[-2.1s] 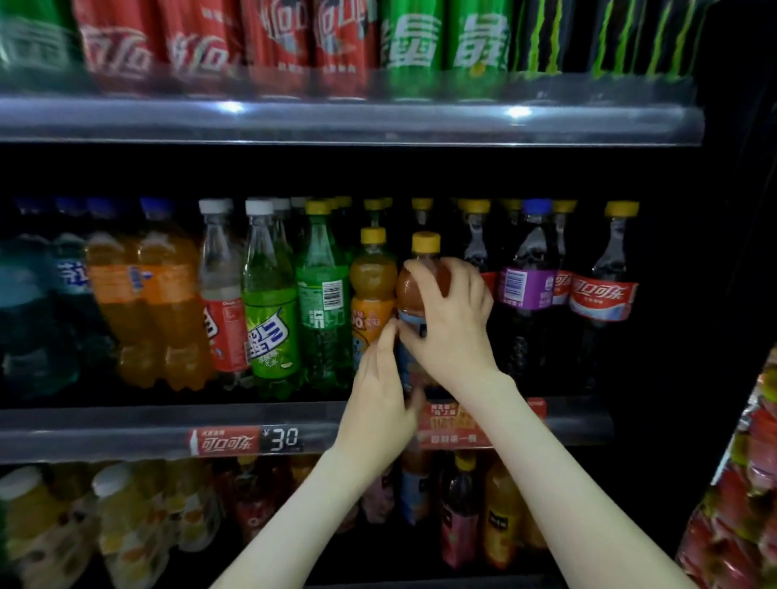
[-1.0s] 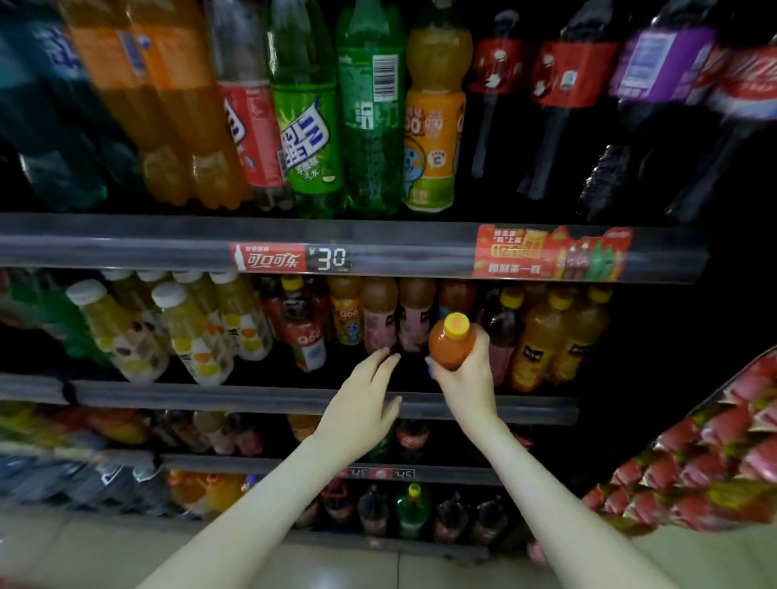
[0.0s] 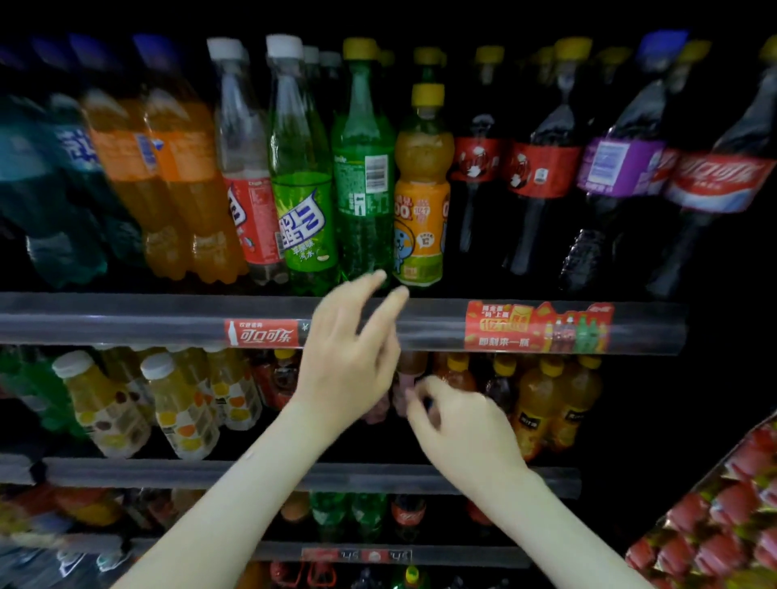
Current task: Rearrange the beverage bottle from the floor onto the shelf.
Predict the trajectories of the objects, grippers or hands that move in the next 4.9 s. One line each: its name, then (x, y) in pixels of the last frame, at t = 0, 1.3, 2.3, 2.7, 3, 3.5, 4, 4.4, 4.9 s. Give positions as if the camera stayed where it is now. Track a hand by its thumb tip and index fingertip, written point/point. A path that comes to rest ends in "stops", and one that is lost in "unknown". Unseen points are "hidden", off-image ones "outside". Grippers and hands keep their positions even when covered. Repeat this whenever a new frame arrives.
Qoo orange juice bottle with yellow cap: (422, 192) (363, 440) (328, 389) (330, 398) stops
left hand: (382, 319)/(394, 283) (279, 430)/(285, 382) (303, 409)/(310, 386) (310, 344)/(316, 317) (280, 262)/(256, 205) (321, 231)/(280, 188) (182, 376)/(164, 329) outside outside
right hand: (403, 388)/(405, 386) (322, 469)/(345, 436) (313, 404)/(326, 395) (327, 355)/(324, 337) (338, 280)/(350, 212) (357, 238)/(401, 144) (202, 378)/(204, 332) outside outside

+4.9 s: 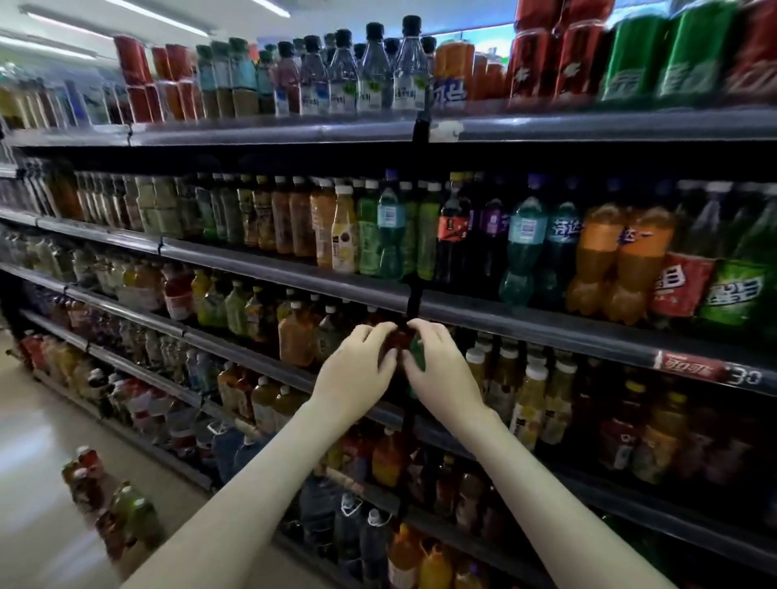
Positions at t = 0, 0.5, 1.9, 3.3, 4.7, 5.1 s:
yellow juice bottle with white cap: (344, 231) (344, 231) (345, 220) (550, 427) (558, 417) (528, 408)
yellow juice bottle with white cap: (528, 407) (528, 407) (528, 407) (528, 407) (528, 408) (499, 402)
left hand: (394, 345)/(393, 319) (290, 357)/(290, 332) (344, 239)/(337, 208) (472, 424)/(490, 395) (502, 436)/(520, 408) (458, 416)/(473, 392)
right hand: (403, 347)/(406, 316) (298, 354)/(300, 332) (347, 258)/(362, 231) (512, 425)/(531, 415) (527, 419)/(561, 416) (503, 415)/(531, 412)

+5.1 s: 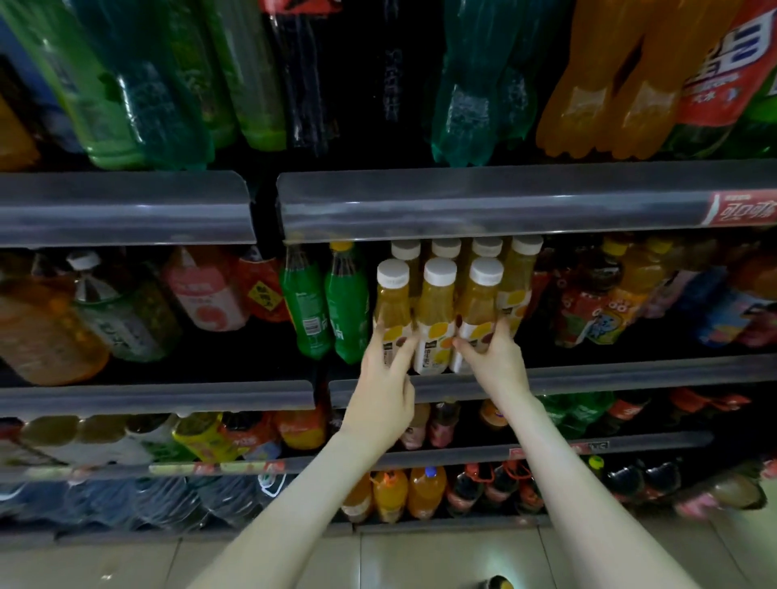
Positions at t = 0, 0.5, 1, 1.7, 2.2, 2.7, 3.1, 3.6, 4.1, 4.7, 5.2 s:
yellow juice bottle with white cap: (477, 313) (490, 314) (478, 311) (508, 309) (598, 331) (483, 335) (452, 317) (464, 311) (455, 317) stops
yellow juice bottle with white cap: (392, 313) (389, 315) (398, 314) (406, 315) (484, 309) (502, 302) stops
yellow juice bottle with white cap: (435, 316) (435, 316) (435, 316) (435, 316) (522, 313) (547, 307) (542, 304) (543, 305) (547, 297) stops
teal soda bottle with blue cap: (140, 73) (140, 73) (140, 73) (140, 73) (140, 73) (140, 73) (140, 73) (140, 73) (140, 73) outside outside
left hand: (403, 374)/(416, 329) (388, 360)/(379, 323) (394, 352)/(383, 305) (420, 331)/(386, 292) (491, 332)/(454, 291) (473, 383)/(454, 320) (455, 346)/(425, 309) (452, 328)/(428, 295) (134, 211)/(119, 148) outside (214, 89)/outside
right hand: (454, 338)/(484, 318) (470, 341)/(499, 326) (454, 341)/(483, 324) (478, 327)/(510, 315) (558, 343)/(603, 323) (453, 355)/(483, 330) (502, 334)/(554, 310) (493, 332)/(540, 291) (192, 156)/(224, 86) (89, 65)/(158, 7) (320, 63)/outside

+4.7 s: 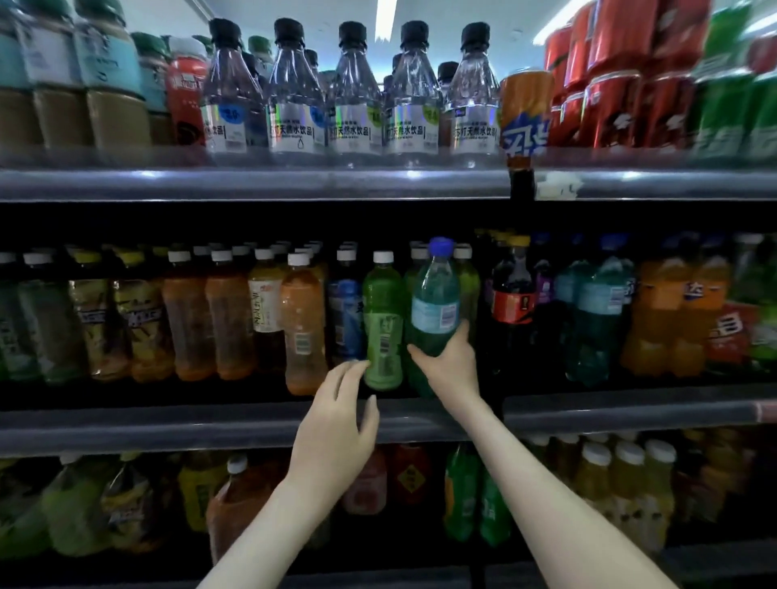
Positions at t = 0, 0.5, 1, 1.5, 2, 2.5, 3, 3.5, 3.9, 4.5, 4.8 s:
teal soda bottle with blue cap: (435, 316) (613, 331) (572, 301) (563, 308) (574, 302) (575, 301) (546, 308) (546, 308) hidden hidden hidden
amber tea bottle with white cap: (303, 325) (303, 325) (303, 325) (303, 325) (303, 325) (303, 325) (306, 318) (348, 340) (318, 369) (175, 330) (167, 328)
left hand: (373, 399)/(369, 361) (515, 369)/(503, 315) (530, 343)/(516, 291) (531, 345)/(525, 292) (530, 356)/(519, 295) (402, 348)/(388, 295) (328, 344)/(269, 297) (327, 367)/(310, 313) (263, 414)/(239, 345) (141, 385)/(129, 338) (164, 366)/(151, 326)
right hand: (410, 344)/(443, 317) (560, 356)/(602, 324) (548, 329)/(581, 309) (540, 346)/(577, 313) (538, 344)/(594, 292) (533, 343)/(568, 296) (368, 363)/(369, 313) (313, 379)/(324, 342) (293, 400)/(307, 375) (155, 346)/(188, 330) (146, 339)/(198, 332)

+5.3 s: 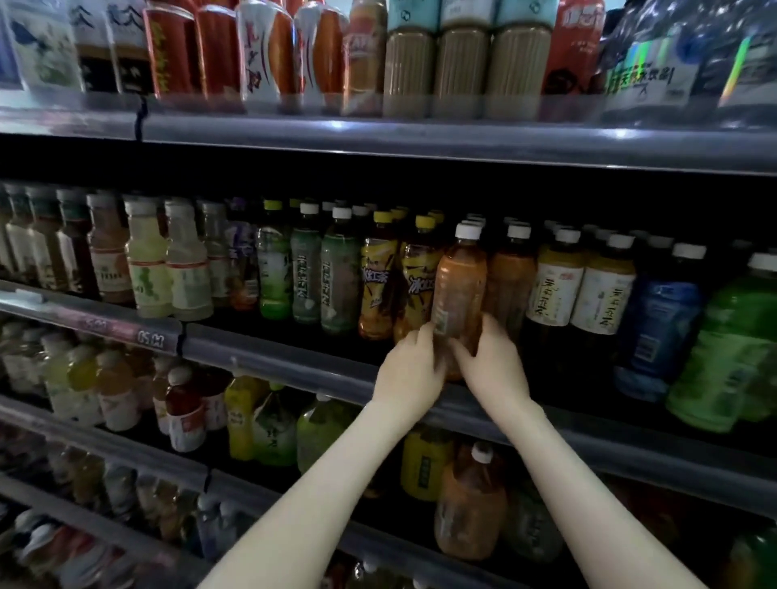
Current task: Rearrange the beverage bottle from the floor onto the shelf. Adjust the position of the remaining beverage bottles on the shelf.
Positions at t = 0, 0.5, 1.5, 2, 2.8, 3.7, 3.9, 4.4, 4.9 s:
green tea bottle with lime cap: hidden hidden outside outside (466, 553) (335, 285) (294, 276) (278, 275) (259, 268)
left hand: (444, 352)/(436, 320) outside/(457, 550) outside outside outside/(467, 503) (173, 343)/(176, 313) (135, 319)/(132, 291) (180, 283)/(135, 232) (162, 309)/(144, 268)
right hand: (449, 336)/(468, 318) outside/(484, 554) outside outside outside/(462, 524) (278, 306)/(340, 276) (251, 291)/(298, 273) (239, 282)/(281, 272) (219, 309)/(259, 278)

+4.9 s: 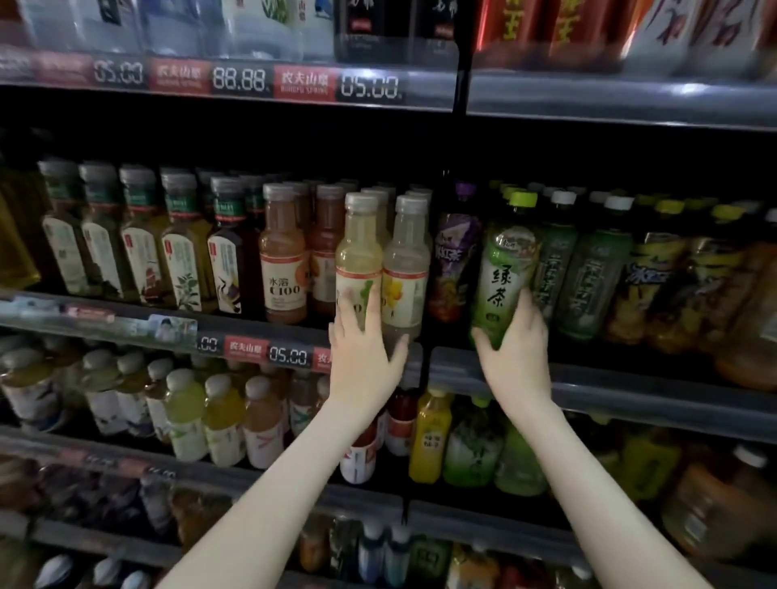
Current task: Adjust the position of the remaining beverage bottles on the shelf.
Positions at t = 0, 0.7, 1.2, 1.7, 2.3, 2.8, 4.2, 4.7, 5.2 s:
green tea bottle with lime cap: (504, 273) (498, 290) (498, 290) hidden hidden hidden hidden hidden hidden
left hand: (404, 333)/(373, 281) (440, 469)/(426, 424) (438, 475)/(424, 416) outside outside outside outside outside outside
right hand: (478, 328)/(529, 287) (514, 505)/(513, 453) (487, 509)/(497, 466) outside outside outside outside outside outside

